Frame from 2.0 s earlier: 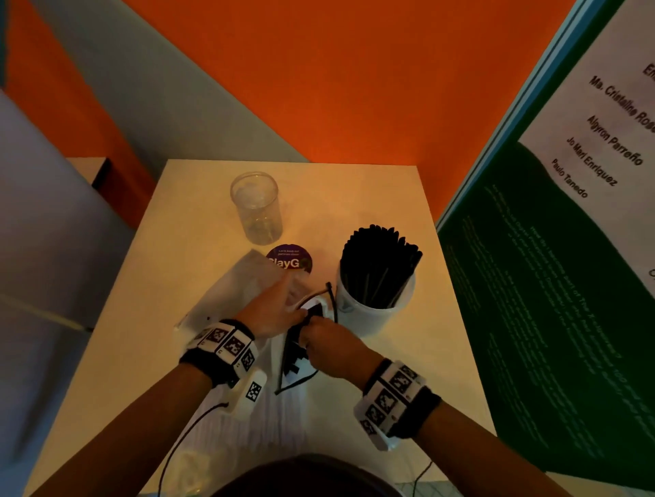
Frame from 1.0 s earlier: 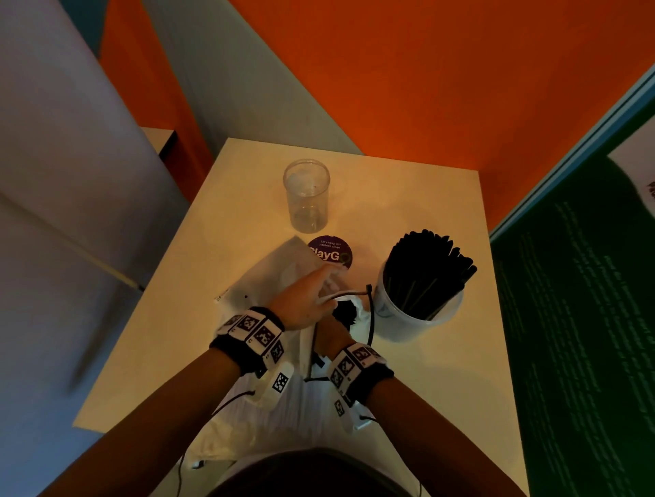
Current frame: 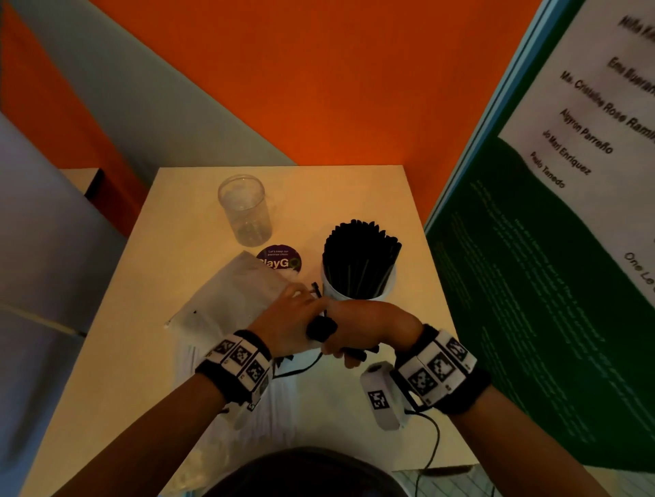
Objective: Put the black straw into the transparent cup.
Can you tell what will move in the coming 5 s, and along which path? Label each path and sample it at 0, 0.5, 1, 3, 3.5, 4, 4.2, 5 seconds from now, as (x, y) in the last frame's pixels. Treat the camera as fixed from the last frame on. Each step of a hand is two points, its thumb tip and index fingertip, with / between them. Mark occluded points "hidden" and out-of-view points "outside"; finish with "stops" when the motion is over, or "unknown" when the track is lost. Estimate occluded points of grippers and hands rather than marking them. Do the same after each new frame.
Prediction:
bunch of black straws: (333, 334) (331, 297) (395, 239) hidden hidden hidden hidden hidden
bunch of black straws: hidden hidden hidden hidden hidden (299, 313) (294, 318) (324, 308)
left hand: (326, 341)/(327, 315) (334, 303)/(339, 307) (348, 275)/(338, 236) (298, 295)/(299, 271) (294, 297)/(295, 274) (291, 300)/(294, 279) (294, 314)/(305, 293) (336, 321)/(334, 307)
right hand: (318, 346)/(329, 348) (326, 263)/(324, 261) (404, 207)/(424, 177) unknown

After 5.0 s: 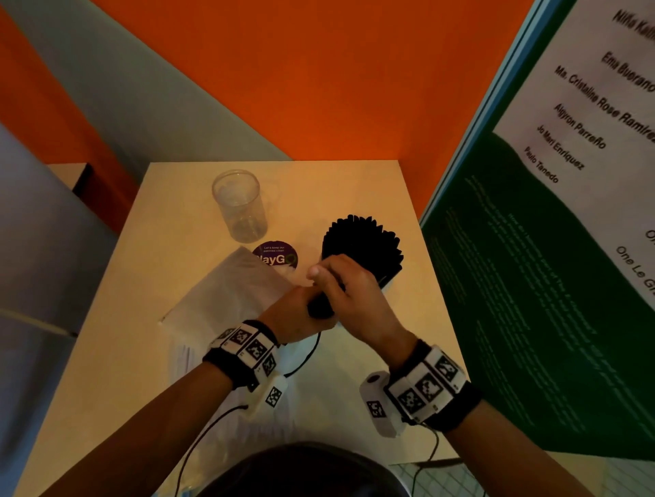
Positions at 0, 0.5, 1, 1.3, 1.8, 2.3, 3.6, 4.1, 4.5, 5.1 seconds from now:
bunch of black straws: (322, 304) (342, 259) (405, 226) (374, 253) hidden hidden hidden hidden hidden hidden
left hand: (335, 317)/(332, 303) (359, 294)/(356, 254) (343, 287)/(325, 232) (347, 295)/(317, 229) (350, 302)/(324, 225) (356, 284)/(346, 218) (297, 302)/(300, 277) (295, 300)/(298, 277) (300, 297)/(304, 278) (293, 321)/(311, 295)
right hand: (310, 269)/(310, 278) (330, 254)/(344, 215) (407, 194)/(419, 163) (372, 248)/(371, 225) (376, 296)/(407, 230) (357, 277)/(369, 220) (279, 340)/(280, 335) unknown

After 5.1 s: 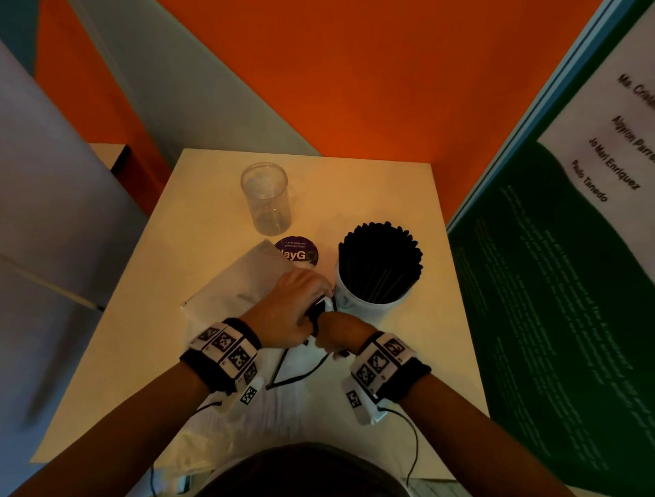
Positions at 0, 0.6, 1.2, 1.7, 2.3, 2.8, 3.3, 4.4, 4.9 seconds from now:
bunch of black straws: (317, 316) (345, 317) (358, 277) (436, 240) hidden hidden hidden hidden hidden
large bundle of black straws: (380, 262) (380, 262) (380, 262) (380, 262) (380, 262) (380, 259) (384, 244) (378, 257) (378, 257)
left hand: (309, 321)/(329, 296) (341, 322)/(336, 320) (360, 295)/(367, 275) (353, 304)/(349, 284) (356, 299)/(348, 296) (368, 298)/(343, 222) (373, 280)/(368, 214) (315, 298)/(315, 279) (316, 297)/(317, 281)
right hand: (321, 338)/(319, 348) (335, 293)/(346, 304) (336, 276)/(354, 245) (447, 206)/(480, 178) (391, 275)/(396, 248) (385, 300)/(416, 236) (380, 285)/(397, 228) (292, 332)/(294, 340) (291, 322)/(297, 308)

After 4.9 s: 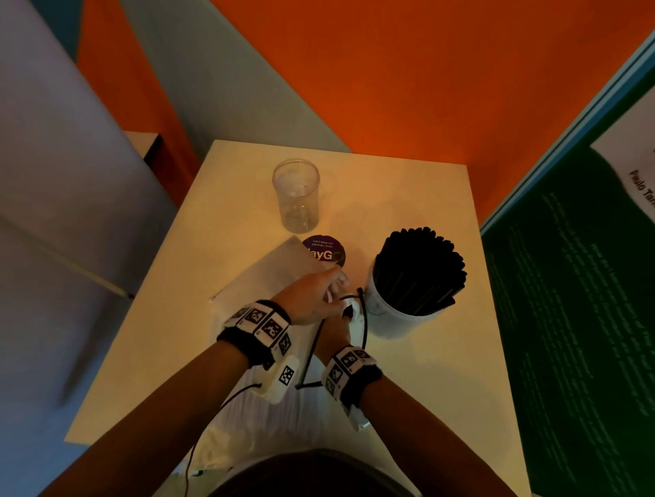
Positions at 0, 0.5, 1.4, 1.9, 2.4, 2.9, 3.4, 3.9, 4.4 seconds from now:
bunch of black straws: (348, 313) (347, 313) (379, 331) (392, 300) (488, 262) (456, 266) hidden hidden hidden
left hand: (346, 303)/(348, 287) (347, 304)/(349, 290) (377, 338)/(379, 329) (385, 316)/(394, 317) (391, 310)/(387, 277) (385, 308)/(387, 291) (380, 305)/(383, 294) (406, 316)/(387, 226) (409, 299)/(404, 224)
right hand: (316, 324)/(322, 310) (313, 324)/(318, 311) (373, 310)/(384, 310) (373, 297)/(379, 273) (544, 208)/(567, 199) (451, 255)/(452, 227) (403, 305)/(418, 261) (421, 320)/(461, 249) (416, 306)/(437, 241)

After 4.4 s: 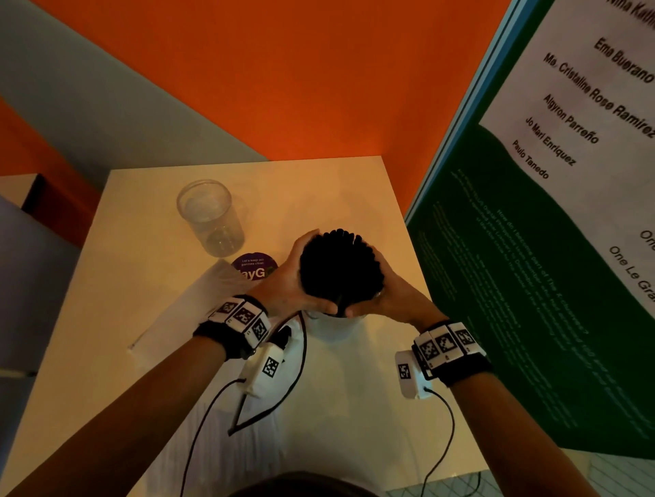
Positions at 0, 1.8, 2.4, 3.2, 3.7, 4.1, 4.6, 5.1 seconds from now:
translucent zip pouch: (196, 310) (197, 322) (193, 325) (208, 333) stops
bunch of black straws: hidden (296, 333) (293, 334) (320, 355) (322, 314) (368, 282) (367, 266) hidden
left hand: (337, 307)/(320, 231) (283, 328)/(290, 305) (281, 334)/(289, 313) (324, 362)/(327, 342) (322, 332)/(330, 327) (339, 324)/(331, 291) (317, 322)/(318, 311) (316, 322)/(316, 315)
right hand: (346, 312)/(355, 241) (267, 349)/(274, 331) (261, 353)/(263, 352) (309, 377)/(320, 378) (298, 324)/(308, 284) (377, 240)/(385, 218) (360, 261)/(353, 225) (343, 297)/(344, 254)

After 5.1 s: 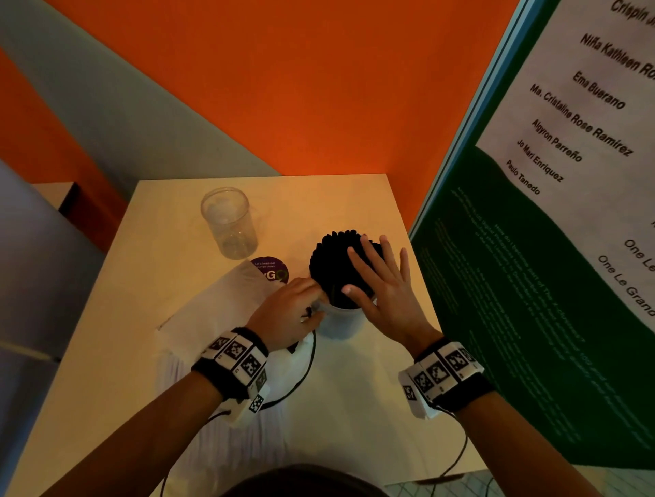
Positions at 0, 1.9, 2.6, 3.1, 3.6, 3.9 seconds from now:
translucent zip pouch: (225, 309) (210, 301) (214, 311) (226, 318) stops
bunch of black straws: hidden hidden (296, 343) (327, 330) (334, 301) (368, 264)
left hand: (323, 312)/(322, 306) (293, 318)/(299, 307) (287, 332)/(300, 317) (330, 333)/(331, 330) (331, 322)/(336, 309) (342, 314)/(337, 285)
right hand: (347, 286)/(350, 250) (265, 345)/(276, 336) (310, 356)/(316, 366) (320, 314)/(329, 297) (314, 301)/(318, 285) (384, 227)/(389, 214)

